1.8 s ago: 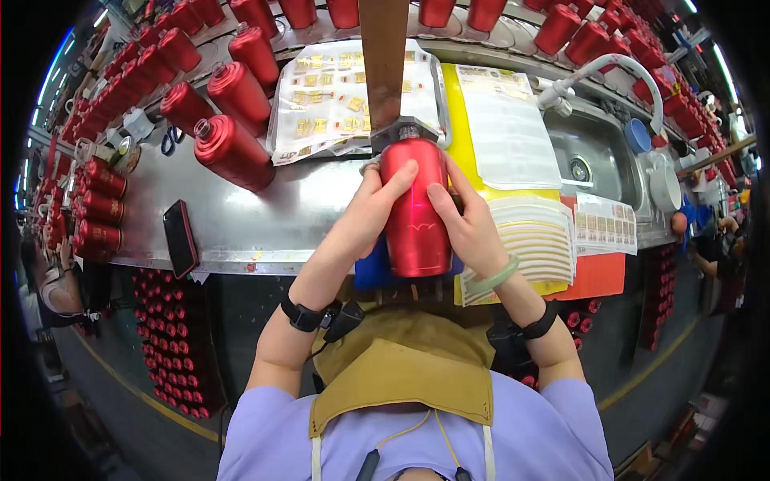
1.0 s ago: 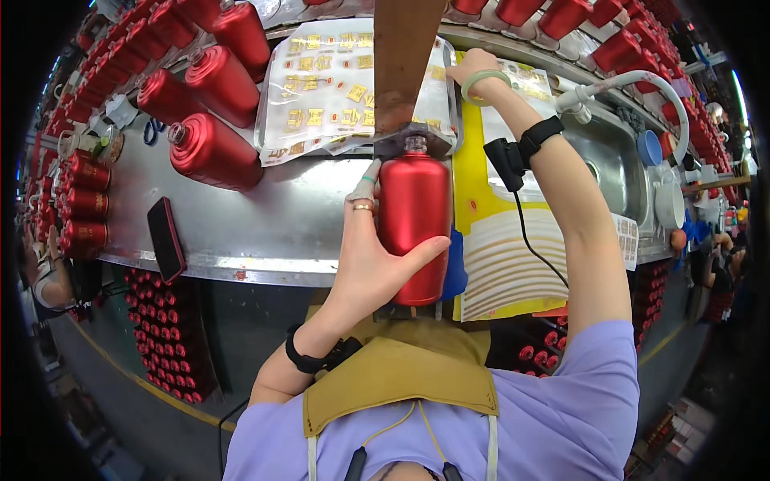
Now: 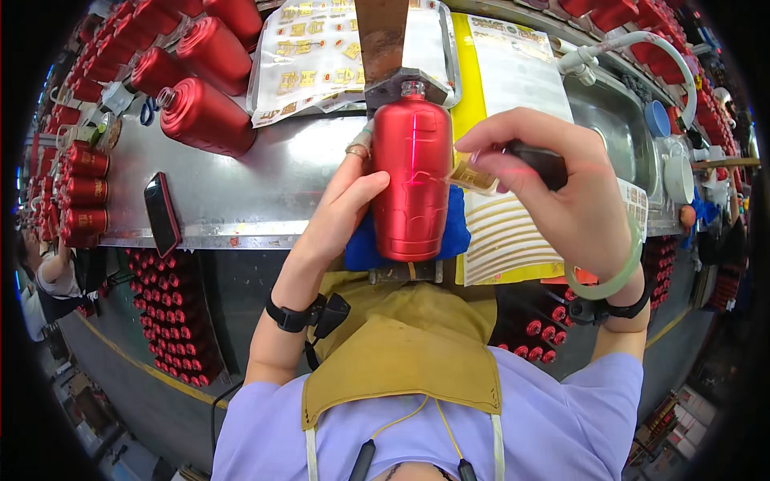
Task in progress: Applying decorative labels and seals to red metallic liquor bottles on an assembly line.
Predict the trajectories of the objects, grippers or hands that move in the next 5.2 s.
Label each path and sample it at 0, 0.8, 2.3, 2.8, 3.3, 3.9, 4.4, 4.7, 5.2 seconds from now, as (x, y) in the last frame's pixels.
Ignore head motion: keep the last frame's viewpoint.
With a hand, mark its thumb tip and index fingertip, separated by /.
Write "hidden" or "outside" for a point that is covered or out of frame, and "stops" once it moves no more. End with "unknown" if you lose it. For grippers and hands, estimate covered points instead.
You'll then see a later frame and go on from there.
gold Chinese character decal: (473, 176) (415, 170) (415, 160) stops
dark scraper card: (538, 164) (459, 132) (467, 115) (477, 155) (476, 160) (478, 143) (429, 110) (418, 94) (454, 102)
left hand: (390, 175)/(387, 123) (423, 193)/(379, 128) (423, 195)/(379, 129) (402, 155)/(375, 108) unknown
right hand: (487, 162)/(469, 149) (424, 142)/(406, 96) (416, 116)/(416, 105) (420, 156)/(434, 110) (416, 169)/(437, 110) (423, 138)/(432, 113) (443, 109)/(412, 86) (435, 75)/(410, 70) (464, 102)/(437, 81)

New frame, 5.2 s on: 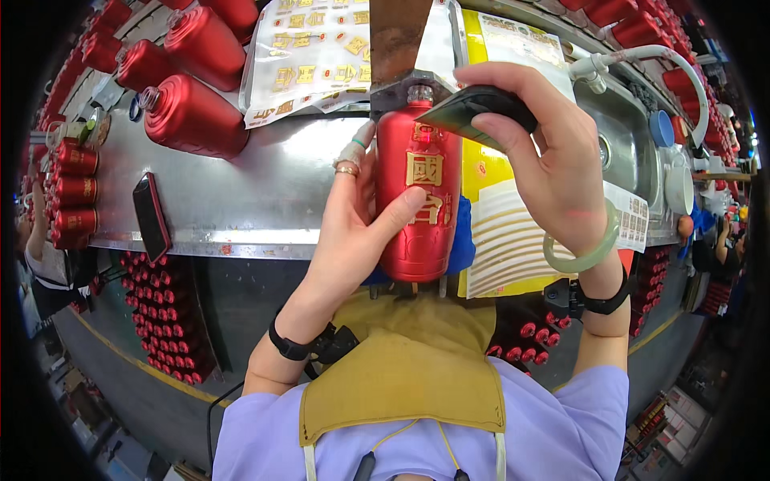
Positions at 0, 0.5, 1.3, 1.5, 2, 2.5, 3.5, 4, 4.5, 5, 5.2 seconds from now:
dark scraper card: (476, 115) (486, 145) (496, 177) (508, 174) hidden hidden (498, 235) stops
gold ornamental band decal with green seal: hidden hidden hidden hidden hidden (563, 105) (421, 231) stops
left hand: (423, 193)/(376, 125) (349, 151)/(375, 128) (419, 229)/(398, 148) (432, 215)/(434, 135) (389, 275)/(397, 178) (296, 242)/(323, 134) (375, 231)/(373, 209) (359, 212)/(368, 192) (378, 222)/(371, 201) (375, 223)/(370, 196) (375, 223)/(370, 194)
right hand: (486, 115)/(460, 90) (447, 270)/(429, 254) (502, 175)/(511, 150) (502, 165)/(510, 148) (555, 88)/(546, 62) (575, 131)/(585, 143) (459, 235)/(468, 235) (455, 227)/(457, 228) stops

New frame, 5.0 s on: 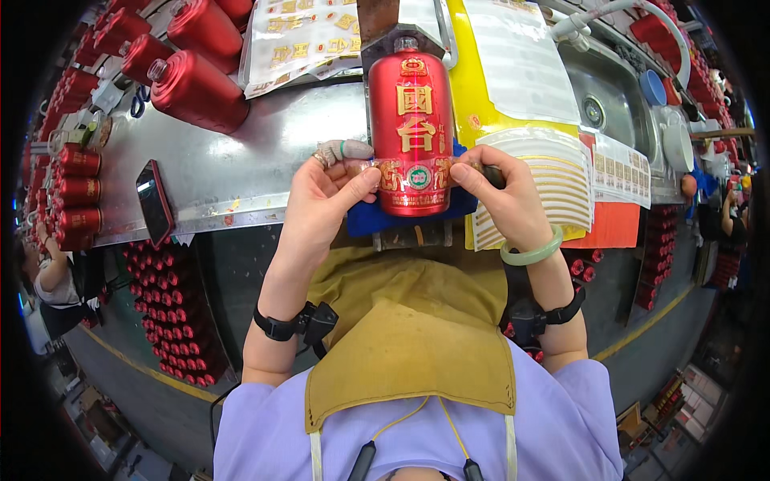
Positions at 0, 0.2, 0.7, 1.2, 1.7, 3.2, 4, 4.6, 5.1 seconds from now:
gold Chinese character decal: (414, 103) (414, 103) (414, 103) (414, 103) (416, 102) (379, 111) hidden hidden hidden
dark scraper card: (493, 176) (493, 176) (493, 176) (496, 162) hidden (501, 151) (487, 173) (456, 192) (515, 136)
left hand: (373, 172)/(367, 150) (373, 172)/(366, 148) (374, 174)/(367, 150) (377, 173)/(367, 149) (387, 212)/(363, 164) (407, 203)/(449, 166) (432, 229)/(376, 112) (412, 208)/(376, 133) (398, 200)/(423, 149)
right hand: (453, 170)/(451, 174) (453, 170)/(451, 173) (451, 170)/(454, 171) (498, 152)/(489, 136) (412, 205)/(459, 113) (509, 141)/(506, 114) (496, 157)/(496, 139) (459, 175)/(464, 156) (519, 128)/(530, 90)

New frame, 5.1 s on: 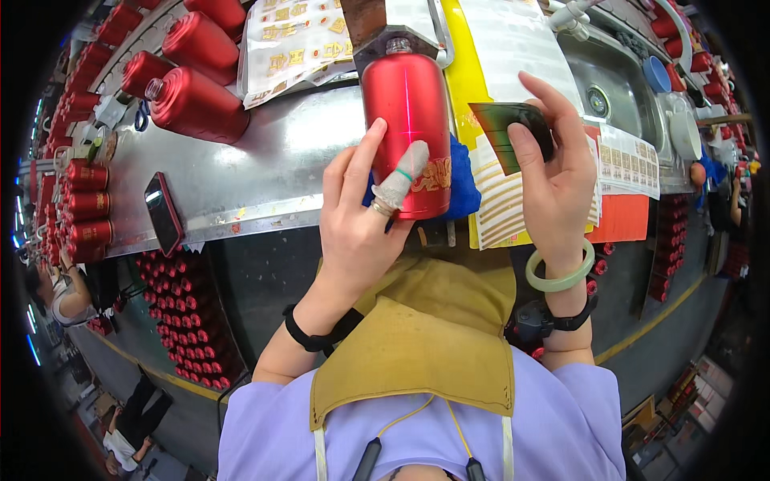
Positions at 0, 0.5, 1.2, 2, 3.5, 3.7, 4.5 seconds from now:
gold Chinese character decal: hidden hidden hidden (415, 104) (406, 105) (405, 105) (384, 106)
dark scraper card: (511, 133) (481, 122) (458, 115) (435, 108) hidden (487, 120) (426, 135)
gold ornamental band decal with green seal: (431, 174) (431, 171) (413, 173) (420, 175) (412, 177) (411, 178) (395, 177)
left hand: (399, 202)/(419, 151) (400, 203)/(429, 169) (408, 206)/(350, 140) (405, 201)/(349, 132) (391, 211)/(382, 188) (399, 219)/(396, 196) (400, 208)/(367, 159)
right hand: (515, 124)/(523, 84) (490, 132)/(483, 108) (423, 197)/(411, 191) (451, 111)/(451, 98) (426, 235)/(417, 218) (475, 128)/(483, 101) (471, 136)/(462, 118)

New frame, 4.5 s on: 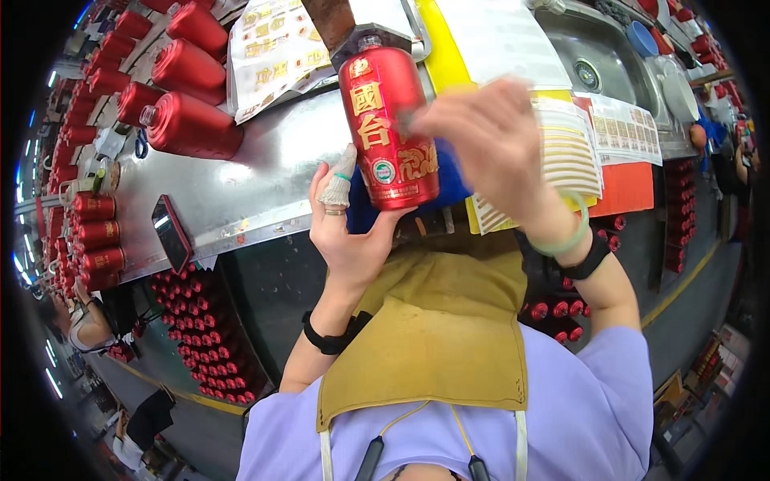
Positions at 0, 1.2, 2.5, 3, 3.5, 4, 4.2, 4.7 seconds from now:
gold Chinese character decal: (367, 101) hidden (409, 88) hidden hidden hidden hidden hidden
dark scraper card: (407, 121) (435, 113) (528, 140) (509, 218) (499, 204) (500, 202) (500, 198) (498, 194)
gold ornamental band decal with green seal: (386, 170) (389, 166) (414, 160) (406, 160) stops
thin gold strip decal: hidden hidden (503, 143) (428, 211) (427, 198) stops
left hand: (396, 200)/(356, 154) (391, 196)/(349, 144) (411, 194)/(351, 130) (419, 197)/(356, 126) (390, 197)/(357, 147) (393, 197)/(356, 147) (390, 197)/(354, 145) (395, 205)/(393, 193)
right hand: (453, 117)/(439, 99) (450, 114)/(442, 98) (521, 139)/(526, 137) (448, 214)/(451, 206) (451, 198)/(456, 192) (453, 195)/(461, 192) (452, 193)/(460, 188) (451, 195)/(465, 187)

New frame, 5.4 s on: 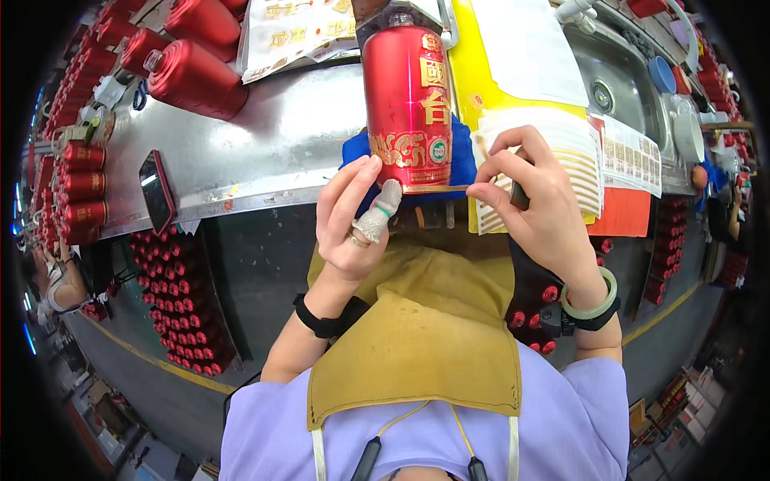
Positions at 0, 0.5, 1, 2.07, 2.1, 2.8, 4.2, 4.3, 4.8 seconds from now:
gold Chinese character decal: (433, 77) (433, 77) (409, 76) (369, 86) (370, 87) hidden hidden hidden hidden
dark scraper card: (520, 190) (551, 188) (491, 195) (506, 187) (505, 186) (501, 183) (487, 184) (489, 182) (476, 179)
gold ornamental band decal with green seal: (425, 149) (431, 150) (414, 153) (408, 149) (407, 148) (393, 149) (441, 145) (438, 146) (426, 146)
thin gold strip decal: (438, 189) (460, 185) (431, 188) (429, 187) (430, 187) (430, 186) (429, 188) (427, 187) (413, 190)
left hand: (385, 188)/(387, 175) (410, 185)/(420, 171) (396, 187)/(397, 170) (388, 184)/(375, 163) (388, 184)/(384, 167) (393, 186)/(403, 172) (404, 189)/(411, 182) (400, 187)/(406, 182) (388, 186)/(384, 168)
right hand: (472, 193)/(491, 182) (525, 186)/(536, 168) (474, 201)/(466, 187) (463, 187)/(473, 185) (463, 186)/(474, 184) (460, 183)/(472, 182) (445, 184)/(459, 179) (450, 181)/(465, 177) (424, 182)/(447, 178)

